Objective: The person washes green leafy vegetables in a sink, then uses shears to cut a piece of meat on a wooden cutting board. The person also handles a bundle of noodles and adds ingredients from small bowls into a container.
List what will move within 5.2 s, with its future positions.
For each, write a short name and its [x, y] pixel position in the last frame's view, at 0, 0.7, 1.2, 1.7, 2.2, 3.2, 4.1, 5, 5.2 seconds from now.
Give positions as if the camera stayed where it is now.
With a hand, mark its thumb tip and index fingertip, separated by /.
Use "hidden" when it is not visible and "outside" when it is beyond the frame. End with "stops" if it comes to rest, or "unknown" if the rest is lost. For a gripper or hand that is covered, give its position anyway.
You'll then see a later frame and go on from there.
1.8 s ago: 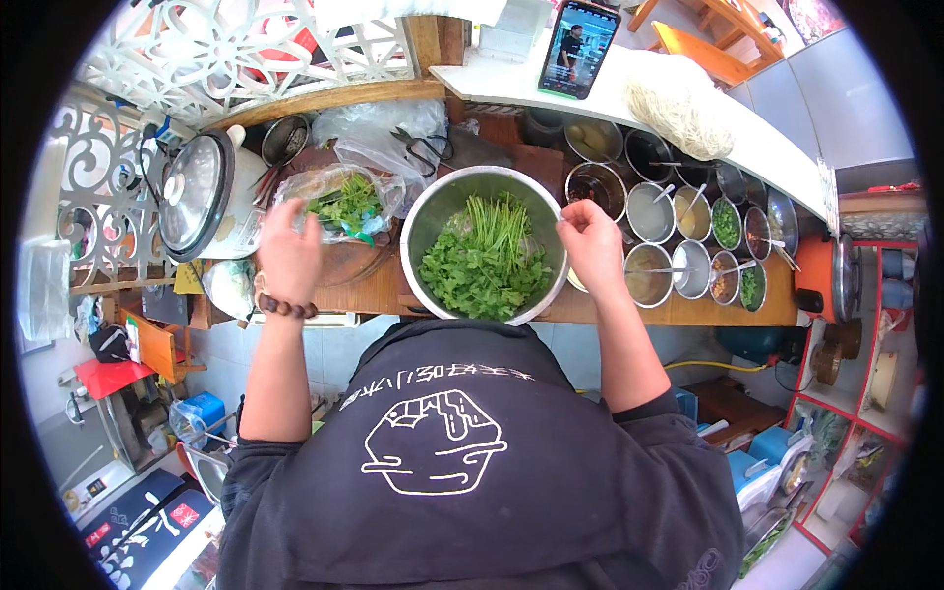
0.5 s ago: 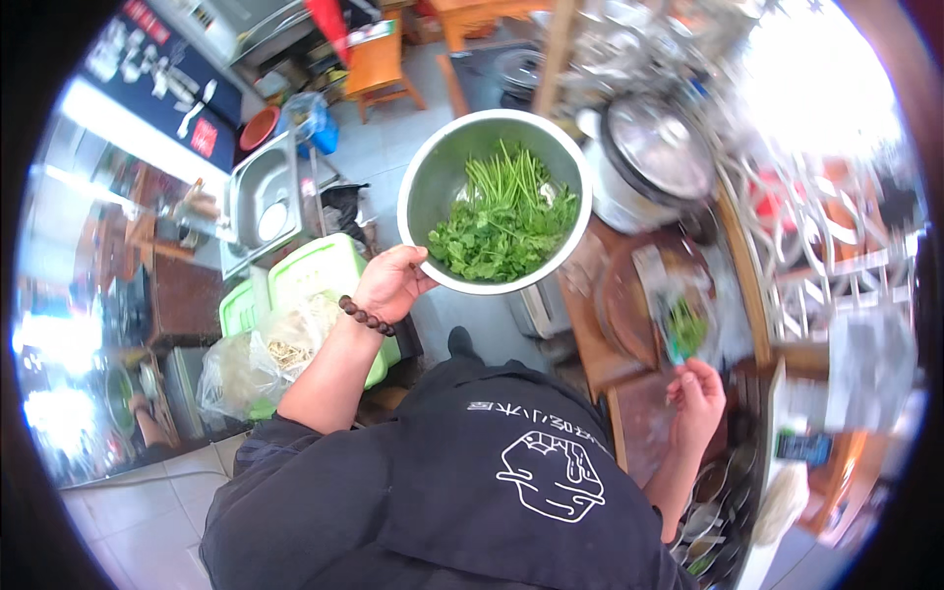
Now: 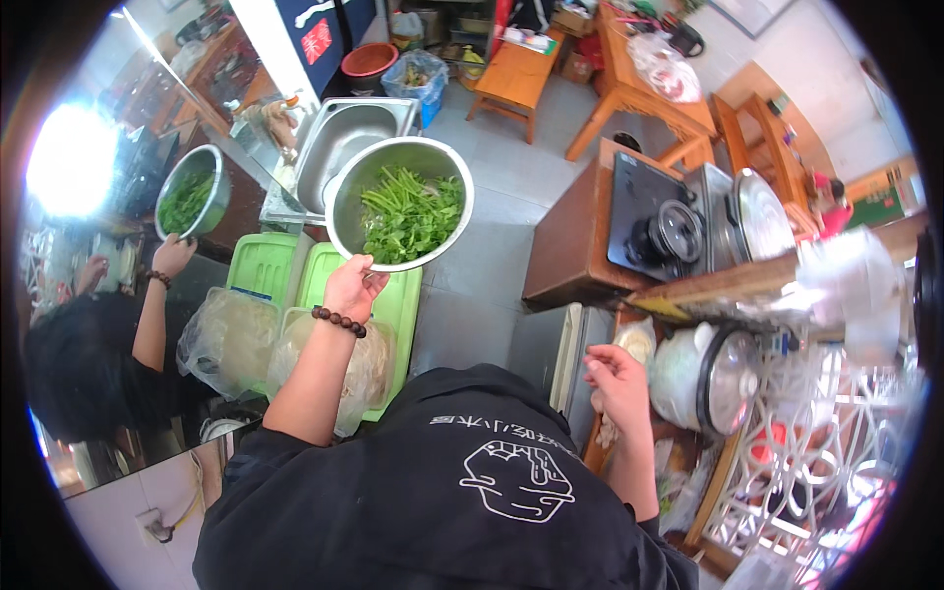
large steel mixing bowl: [400, 204] [359, 223] [354, 202] [349, 200] [348, 202] [356, 218] [345, 183] stops
bunch of leafy cilantro: [409, 218] [370, 227] [363, 204] [357, 201] [357, 202] [363, 219] [348, 181] [351, 201] [344, 195]
left hand: [366, 258]/[370, 259] [350, 273]/[352, 275] [352, 243]/[355, 245] [352, 238]/[355, 240] [350, 240]/[354, 240] [358, 257]/[361, 258] [349, 218]/[348, 221] [361, 216]/[359, 219] [360, 217]/[359, 219]
right hand: [590, 362]/[588, 351] [384, 129]/[378, 126] [299, 114]/[288, 122] [320, 163]/[318, 167] [331, 170]/[328, 170] [370, 202]/[369, 203] [354, 151]/[348, 157] [362, 184]/[364, 183] [358, 179]/[362, 176]

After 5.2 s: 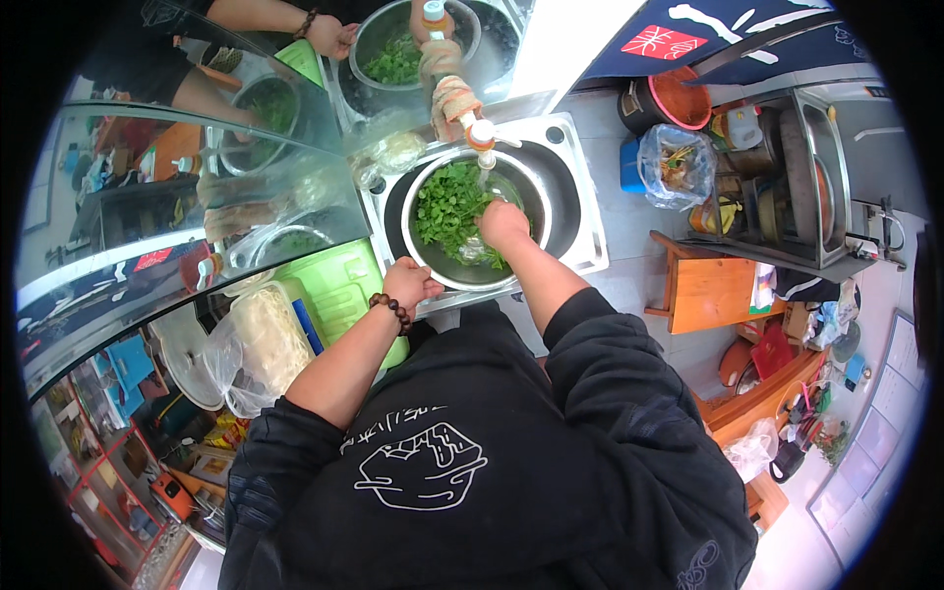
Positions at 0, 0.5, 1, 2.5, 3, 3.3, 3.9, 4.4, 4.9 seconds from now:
right hand: [484, 220]/[495, 214] [453, 213]/[451, 198] [494, 215]/[494, 214] [440, 247]/[436, 240] [474, 215]/[483, 179] [477, 216]/[469, 196] [449, 229]/[440, 215] [468, 233]/[462, 224] [460, 216]/[458, 214]

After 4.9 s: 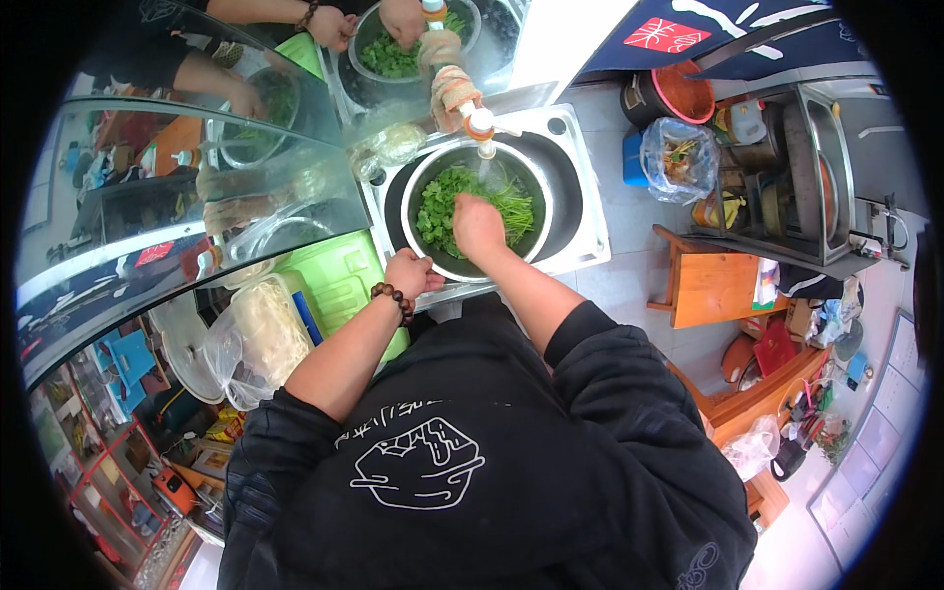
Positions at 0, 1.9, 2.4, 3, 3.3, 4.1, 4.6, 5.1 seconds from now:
bunch of leafy cilantro: [466, 211] [463, 217] [463, 216] [463, 218] [474, 220] [496, 228] stops
single cilantro sprig: hidden hidden hidden [478, 207] [484, 206] [609, 166] [742, 187] hidden
left hand: [429, 257]/[426, 261] [443, 277]/[444, 276] [449, 270]/[445, 268] [447, 245]/[446, 241] [466, 219]/[469, 194] [471, 156]/[466, 130] [514, 123]/[480, 118] [511, 127]/[479, 114]
right hand: [461, 208]/[459, 206] [477, 223]/[468, 216] [471, 221]/[466, 222] [481, 207]/[481, 201] [491, 208]/[489, 204] [639, 163]/[635, 157] [755, 166]/[759, 165] [504, 215]/[499, 203]

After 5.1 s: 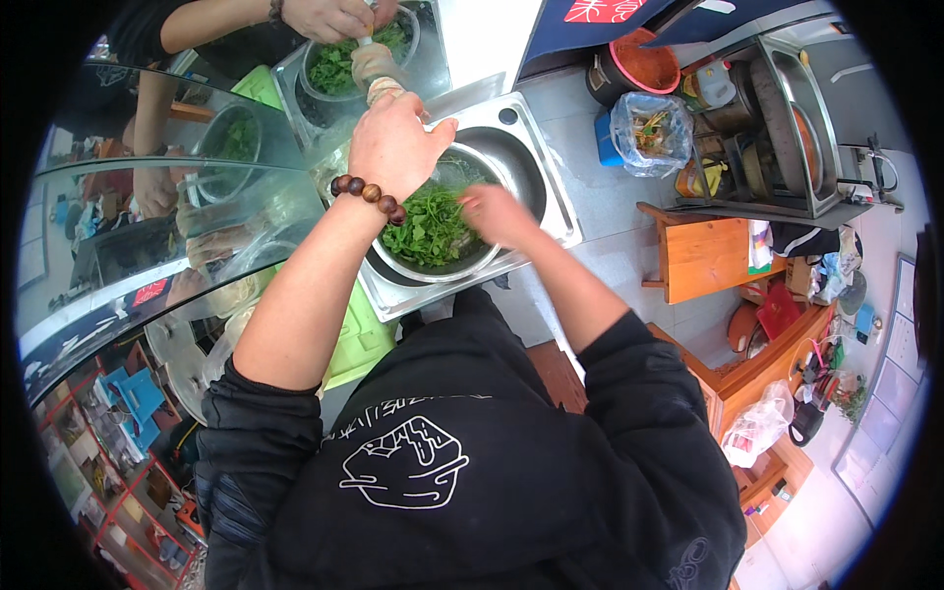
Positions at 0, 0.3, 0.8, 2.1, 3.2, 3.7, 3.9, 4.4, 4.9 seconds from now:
left hand: [448, 124]/[418, 117] [441, 130]/[415, 119] [420, 146]/[405, 111] [327, 390]/[323, 380] [315, 485]/[316, 484] [336, 536]/[337, 536] [340, 531]/[342, 529] [339, 531]/[341, 529] [348, 520]/[353, 520]
right hand: [467, 212]/[463, 200] [443, 228]/[437, 220] [443, 217]/[438, 202] [453, 196]/[455, 195] [211, 397]/[207, 392] [239, 498]/[239, 496] [260, 516]/[262, 514] [322, 541]/[328, 540] [348, 532]/[346, 529]

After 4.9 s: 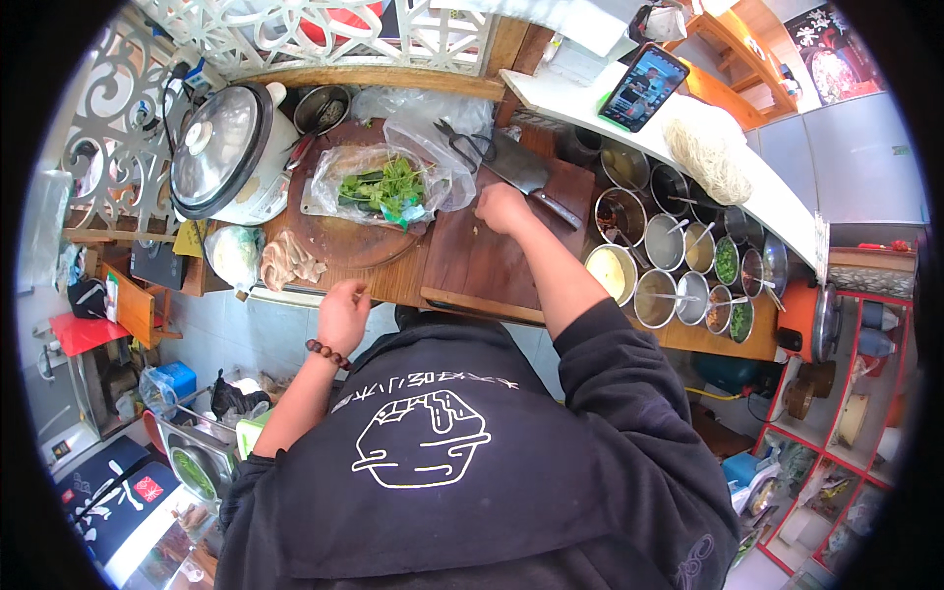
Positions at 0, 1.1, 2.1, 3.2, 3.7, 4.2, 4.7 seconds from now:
beige wiping cloth: [289, 261] [297, 253] [340, 301] [564, 246] [515, 249] [444, 261] [393, 302]
steel cleaver: [524, 171] [524, 171] [524, 171] [512, 199] [559, 227] [495, 150] [421, 107]
left hand: [366, 295]/[363, 287] [296, 265]/[287, 249] [329, 313]/[321, 303] [532, 251]/[536, 231] [516, 221]/[527, 214] [430, 241]/[447, 236] [386, 295]/[392, 282]
right hand: [479, 210]/[486, 211] [443, 177]/[441, 175] [454, 213]/[452, 212] [551, 291]/[556, 278] [578, 318]/[581, 292] [540, 210]/[543, 196] [462, 132]/[460, 122]

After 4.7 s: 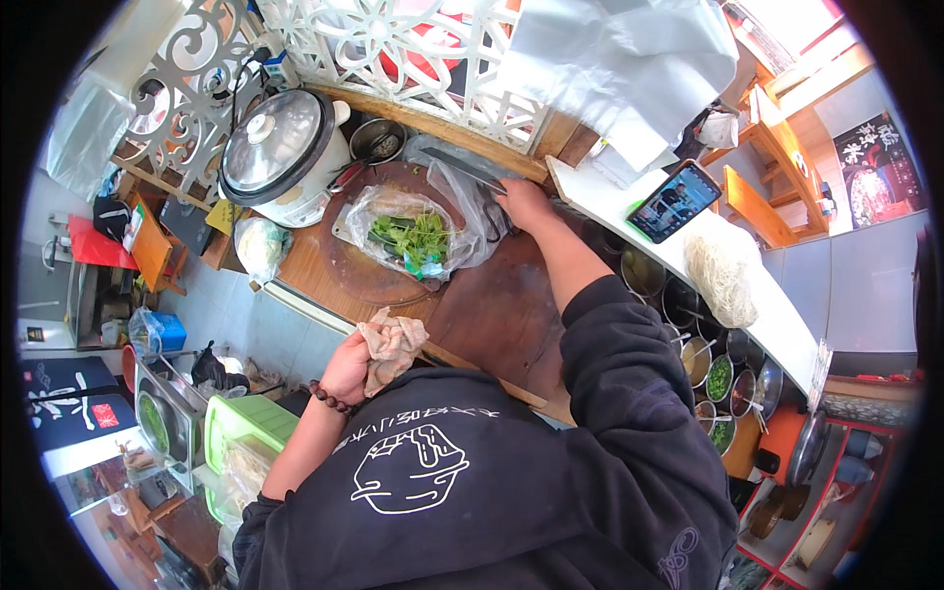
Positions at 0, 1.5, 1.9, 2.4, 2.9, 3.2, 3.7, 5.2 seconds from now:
beige wiping cloth: [391, 344] [491, 318] [508, 311] [506, 265] [561, 269] [549, 296] [500, 363] [425, 316]
black kitchen shears: [494, 218] [513, 355] [548, 410] [583, 449] [587, 462] [591, 451] [581, 446] [553, 381]
left hand: [387, 335]/[396, 324] [495, 322]/[512, 303] [510, 310]/[514, 307] [514, 280]/[518, 254] [571, 281]/[583, 269] [561, 311]/[587, 310] [497, 389]/[522, 396] [411, 324]/[422, 310]
right hand: [500, 200]/[501, 190] [491, 363]/[496, 368] [537, 430]/[541, 424] [568, 464]/[573, 459] [572, 475]/[579, 472] [574, 464]/[579, 462] [566, 457]/[571, 455] [537, 394]/[543, 390]

